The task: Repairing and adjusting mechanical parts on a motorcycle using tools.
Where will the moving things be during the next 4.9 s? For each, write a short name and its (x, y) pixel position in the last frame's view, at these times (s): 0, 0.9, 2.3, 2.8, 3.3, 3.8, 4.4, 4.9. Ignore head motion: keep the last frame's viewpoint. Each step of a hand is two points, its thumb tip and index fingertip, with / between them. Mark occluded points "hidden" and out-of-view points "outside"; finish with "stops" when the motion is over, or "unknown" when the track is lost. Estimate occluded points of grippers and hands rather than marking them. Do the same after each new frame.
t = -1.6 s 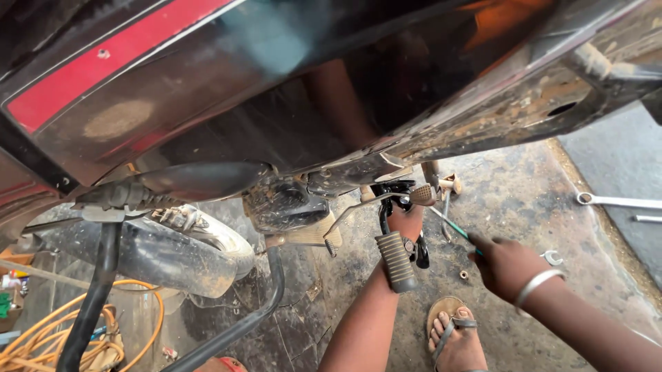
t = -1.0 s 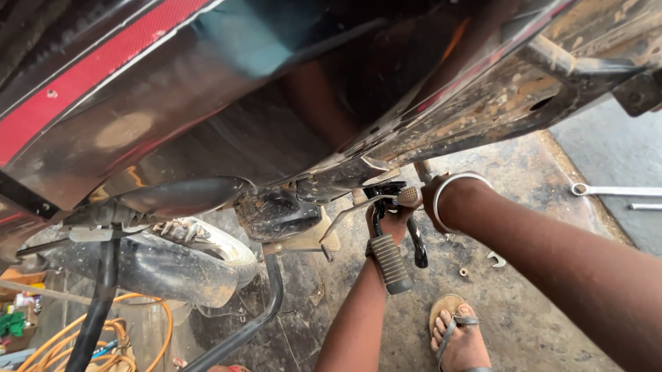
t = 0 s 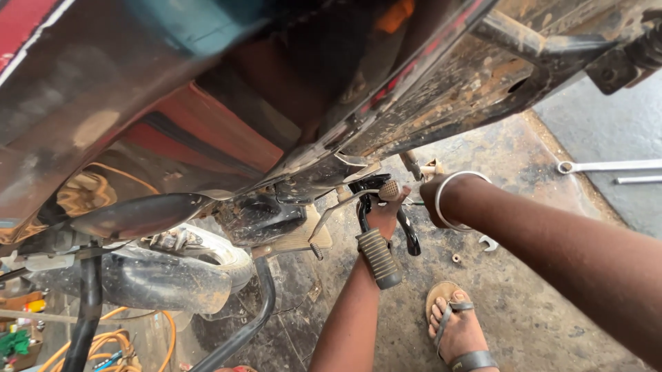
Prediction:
green-handled screwdriver: hidden (436, 214) (450, 235) (450, 243) (455, 245) (455, 238) (452, 232) (449, 222)
left hand: (393, 197)/(392, 186) (403, 199)/(377, 194) (407, 226)/(398, 217) (439, 223)/(450, 242) (432, 220)/(437, 241) (432, 217)/(441, 239) (430, 213)/(440, 237) (427, 209)/(444, 230)
right hand: (445, 221)/(452, 216) (457, 231)/(463, 239) (464, 258)/(458, 258) (464, 263)/(462, 265) (460, 264)/(449, 261) (467, 251)/(453, 244) (474, 246)/(462, 246) (475, 230)/(475, 233)

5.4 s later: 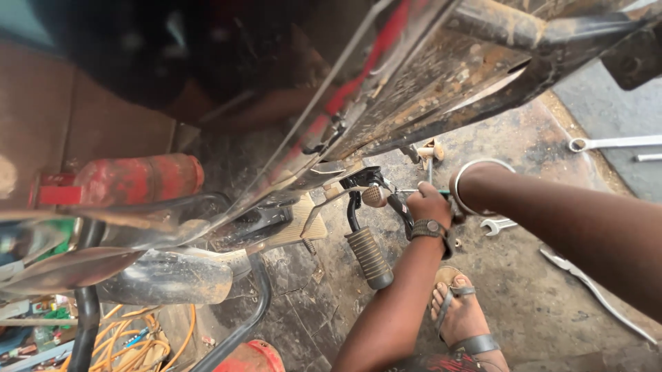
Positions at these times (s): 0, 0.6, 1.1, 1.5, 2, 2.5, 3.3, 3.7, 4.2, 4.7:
green-handled screwdriver: (443, 191) (442, 208) (433, 217) (430, 216) (428, 209) (440, 223) (441, 231) (443, 234) (445, 235) (447, 230)
left hand: (420, 180)/(440, 197) (427, 192)/(437, 211) (405, 222)/(405, 220) (422, 212)/(424, 226) (445, 214)/(443, 228) (439, 212)/(442, 222) (429, 201)/(438, 220) (428, 200)/(433, 216) stops
right hand: (472, 208)/(476, 208) (445, 236)/(449, 241) (431, 235)/(445, 247) (435, 233)/(445, 237) (446, 244)/(448, 234) (437, 242)/(444, 240) (436, 239)/(433, 228) (439, 241)/(434, 230) (438, 243)/(434, 233) (444, 243)/(439, 236)

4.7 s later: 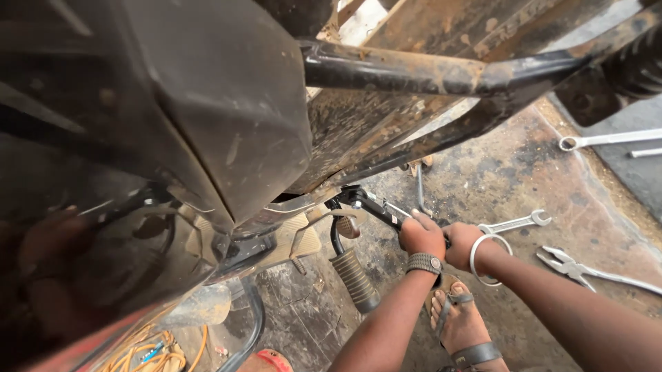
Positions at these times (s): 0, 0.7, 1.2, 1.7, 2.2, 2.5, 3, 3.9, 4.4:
green-handled screwdriver: (446, 239) (461, 205) (451, 182) (460, 189) (461, 203) (465, 212) (445, 222) (456, 242) (476, 244)
left hand: (418, 209)/(428, 226) (427, 188)/(448, 198) (427, 175)/(445, 186) (434, 176)/(451, 196) (431, 184)/(449, 202) (431, 188)/(440, 207) (428, 193)/(432, 215) (426, 193)/(433, 207) (438, 199)/(439, 212)
right hand: (443, 253)/(439, 244) (483, 215)/(482, 218) (481, 198)/(475, 198) (480, 206)/(474, 197) (457, 201)/(487, 221) (462, 216)/(474, 237) (442, 223)/(446, 248) (454, 236)/(463, 254) (473, 232)/(492, 252)

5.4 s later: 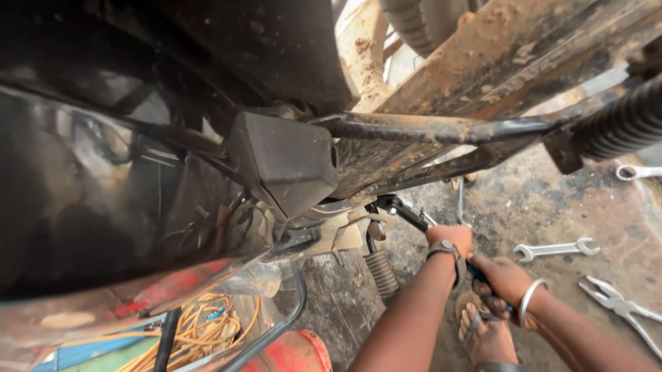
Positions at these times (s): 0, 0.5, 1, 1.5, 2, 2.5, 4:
green-handled screwdriver: (472, 269) (471, 252) (476, 236) (479, 216) (469, 190) (467, 186) (457, 209)
left hand: (473, 225)/(466, 231) (467, 220)/(466, 224) (470, 214)/(469, 216) (474, 199)/(471, 201) (319, 167)/(323, 166) (202, 176)/(197, 168) (425, 207)/(421, 214)
right hand: (471, 255)/(471, 279) (468, 245)/(482, 276) (473, 235)/(493, 262) (477, 221)/(490, 226) (476, 197)/(494, 199) (473, 191)/(500, 195) (461, 216)/(466, 231)

